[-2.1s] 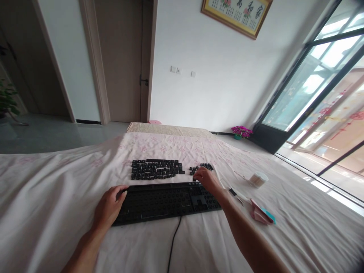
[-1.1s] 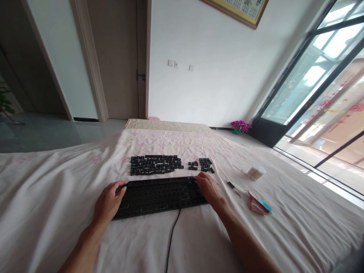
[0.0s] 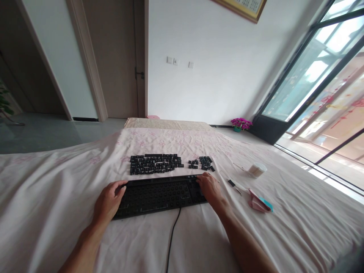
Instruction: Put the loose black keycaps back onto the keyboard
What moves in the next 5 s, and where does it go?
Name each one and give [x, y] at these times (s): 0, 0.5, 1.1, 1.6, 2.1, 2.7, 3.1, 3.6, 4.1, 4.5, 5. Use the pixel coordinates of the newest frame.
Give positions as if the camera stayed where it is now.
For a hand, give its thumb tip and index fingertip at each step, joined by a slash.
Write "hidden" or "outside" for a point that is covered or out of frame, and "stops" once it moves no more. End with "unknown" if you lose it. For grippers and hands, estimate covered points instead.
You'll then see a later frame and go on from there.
black keycap: [197, 160] [197, 160] [197, 160] [197, 160] [197, 160] [197, 160] [197, 160] [197, 160] [197, 160] [192, 159] [186, 157]
right hand: [198, 179]/[197, 181] [200, 180]/[198, 179] [200, 180]/[198, 177] [198, 181]/[195, 179] [195, 181]/[193, 180] [196, 182]/[194, 183] [198, 185]/[191, 181] [209, 179]/[202, 174] [201, 161]/[199, 161] [196, 159]/[197, 159] [187, 157]/[186, 157]

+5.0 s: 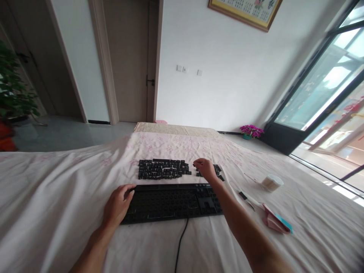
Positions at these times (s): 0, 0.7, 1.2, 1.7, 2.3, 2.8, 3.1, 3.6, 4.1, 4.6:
black keycap: [195, 165] [161, 198] [161, 198] [162, 198] [162, 199] [161, 199] [160, 199] [159, 200] [160, 201] [164, 205]
left hand: [132, 191]/[135, 186] [160, 200]/[161, 196] [159, 198]/[160, 196] [161, 199]/[161, 198] [162, 201]/[161, 202] [160, 198]/[160, 199] [158, 196]/[158, 198] [159, 197]/[158, 199] [160, 198]/[157, 201] [165, 203]/[162, 204]
right hand: [195, 164]/[194, 165] [162, 198]/[162, 193] [163, 198]/[163, 192] [164, 197]/[163, 193] [164, 194]/[162, 195] [163, 196]/[162, 195] [162, 199]/[161, 196] [161, 203]/[156, 198] [160, 203]/[156, 202] [166, 208]/[163, 206]

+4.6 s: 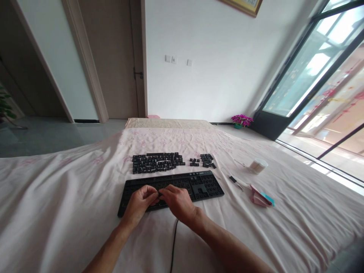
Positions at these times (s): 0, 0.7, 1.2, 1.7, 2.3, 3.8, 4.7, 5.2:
black keycap: [159, 194] [201, 177] [199, 178] [199, 178] hidden hidden hidden hidden
black keycap: [191, 160] [191, 160] [191, 160] [191, 160] [191, 160] [190, 159] [187, 158] [192, 178]
left hand: [159, 192]/[157, 194] [123, 183]/[123, 180] [123, 184]/[124, 182] [125, 185]/[126, 182] stops
right hand: [161, 197]/[159, 195] [202, 176]/[200, 175] [200, 178]/[198, 178] [201, 180]/[200, 180] [205, 185]/[197, 179] [190, 159]/[191, 158] [187, 158]/[187, 159] [193, 175]/[191, 174]

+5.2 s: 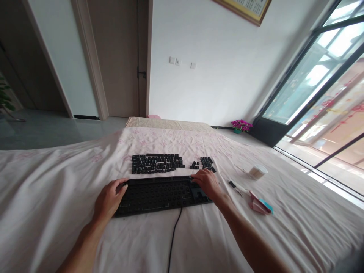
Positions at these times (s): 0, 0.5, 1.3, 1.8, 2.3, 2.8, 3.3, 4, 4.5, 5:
black keycap: [195, 162] [195, 162] [195, 162] [195, 162] [195, 162] [195, 161] [195, 159] [192, 161] [194, 176] [198, 183]
right hand: [193, 178]/[191, 177] [194, 185]/[192, 186] [197, 190]/[191, 184] [199, 192]/[191, 186] [202, 164]/[198, 162] [199, 161]/[196, 162] [197, 159]/[196, 160] [193, 161]/[192, 161] [194, 177]/[191, 173] [199, 182]/[197, 180]

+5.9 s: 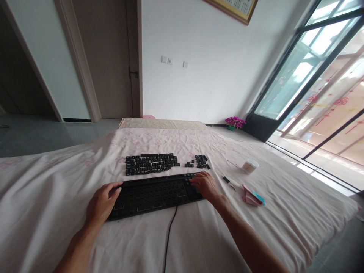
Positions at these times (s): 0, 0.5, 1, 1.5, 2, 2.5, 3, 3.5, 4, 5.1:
black keycap: [193, 162] [193, 162] [193, 162] [193, 162] [193, 162] [192, 160] [193, 159] [197, 181] [195, 181] hidden
right hand: [192, 182]/[190, 183] [192, 182]/[192, 186] [195, 186]/[189, 183] [201, 179]/[192, 175] [195, 161]/[194, 162] [194, 160]/[193, 160] [194, 161]/[193, 160] [197, 179]/[194, 179] [196, 181]/[196, 185] [201, 175]/[194, 173]

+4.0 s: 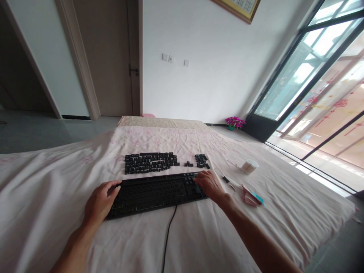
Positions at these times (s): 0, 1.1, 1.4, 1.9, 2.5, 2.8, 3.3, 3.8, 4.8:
black keycap: [188, 162] [188, 162] [188, 162] [188, 160] [188, 161] [188, 159] [196, 191] stops
right hand: [196, 181]/[195, 185] [201, 175]/[194, 172] [193, 163]/[190, 162] [190, 160]/[188, 160] [188, 162]/[189, 160] [189, 160]/[188, 159] [196, 190]/[194, 188] [195, 192]/[194, 192] [199, 197]/[191, 193]

